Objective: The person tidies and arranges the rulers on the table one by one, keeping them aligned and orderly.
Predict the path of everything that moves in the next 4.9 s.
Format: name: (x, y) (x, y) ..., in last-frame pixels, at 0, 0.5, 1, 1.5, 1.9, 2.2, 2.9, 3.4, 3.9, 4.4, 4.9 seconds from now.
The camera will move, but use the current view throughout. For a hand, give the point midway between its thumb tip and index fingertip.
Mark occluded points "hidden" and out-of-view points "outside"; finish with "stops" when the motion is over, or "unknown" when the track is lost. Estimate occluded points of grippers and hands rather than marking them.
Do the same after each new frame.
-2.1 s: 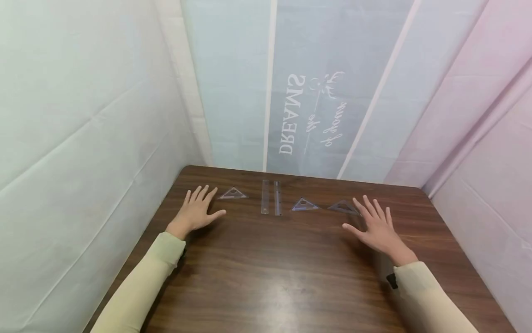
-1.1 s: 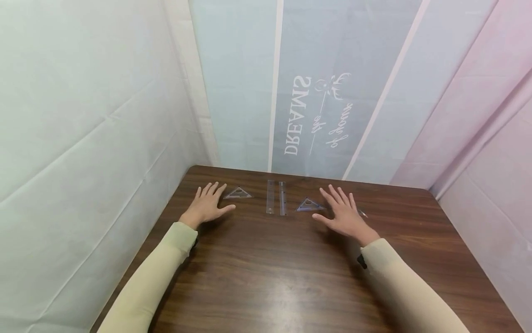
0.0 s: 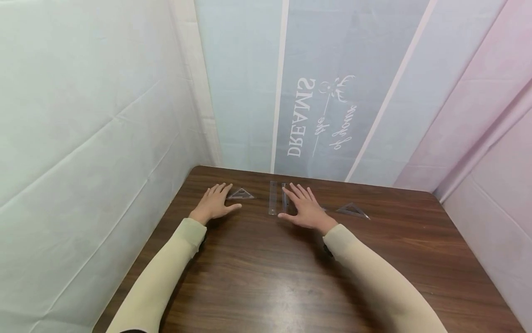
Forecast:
right hand: (285, 204) (269, 202) (256, 199) (252, 196) (252, 200) (252, 201) (252, 201) (252, 201) (253, 201) stops

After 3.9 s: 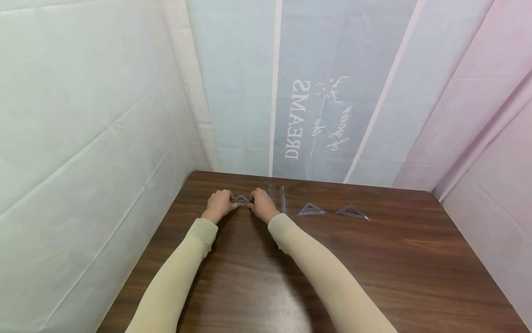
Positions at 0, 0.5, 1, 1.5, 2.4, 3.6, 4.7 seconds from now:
clear triangle ruler: (241, 200) (241, 202) (243, 204) (245, 206) (252, 217) (246, 239) (237, 256)
left hand: (239, 204) (239, 205) (240, 207) (241, 210) (247, 220) (241, 242) (230, 259)
right hand: (252, 205) (253, 206) (254, 207) (256, 210) (263, 222) (259, 249) (250, 266)

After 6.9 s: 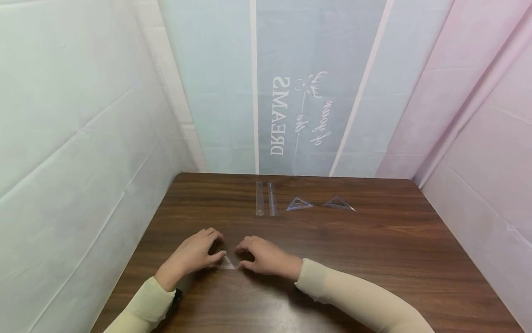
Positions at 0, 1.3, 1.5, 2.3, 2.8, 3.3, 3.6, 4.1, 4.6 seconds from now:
left hand: (226, 249) (280, 216) (284, 213) (296, 207) stops
right hand: (240, 261) (297, 219) (301, 216) (307, 206) stops

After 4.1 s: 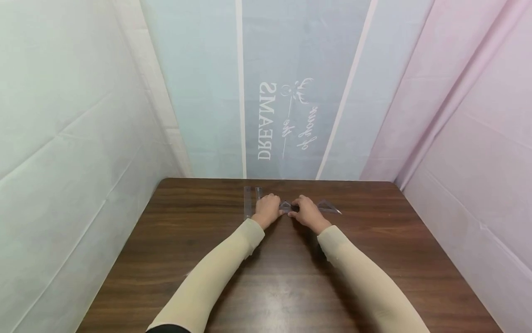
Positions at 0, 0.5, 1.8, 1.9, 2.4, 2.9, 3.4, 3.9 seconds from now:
blue-tinted triangle ruler: (285, 208) (286, 208) (285, 207) (284, 207) (277, 209) (271, 218) (267, 225) (262, 231)
left hand: (284, 212) (283, 212) (283, 209) (282, 208) (277, 211) (271, 219) (265, 226) (260, 232)
right hand: (294, 211) (295, 211) (295, 211) (294, 210) (288, 213) (282, 221) (278, 228) (274, 235)

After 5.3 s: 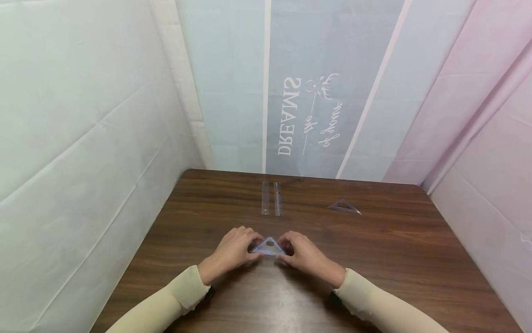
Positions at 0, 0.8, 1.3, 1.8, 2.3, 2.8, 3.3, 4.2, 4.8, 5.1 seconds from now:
blue-tinted triangle ruler: (269, 248) (265, 256) (264, 257) (264, 258) (264, 259) (264, 259) (270, 261) stops
left hand: (265, 251) (260, 260) (260, 261) (259, 262) (259, 262) (261, 260) (273, 248) (305, 229) (320, 220) (326, 215)
right hand: (281, 255) (276, 263) (276, 264) (276, 265) (276, 265) (275, 264) (283, 258) (327, 237) (347, 222) (354, 216)

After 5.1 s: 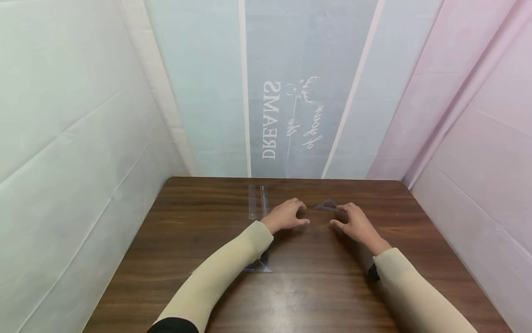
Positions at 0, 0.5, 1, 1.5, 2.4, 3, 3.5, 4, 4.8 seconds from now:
left hand: (312, 217) (320, 211) (323, 209) (324, 210) (324, 210) (323, 210) (323, 210) (322, 211) (315, 209)

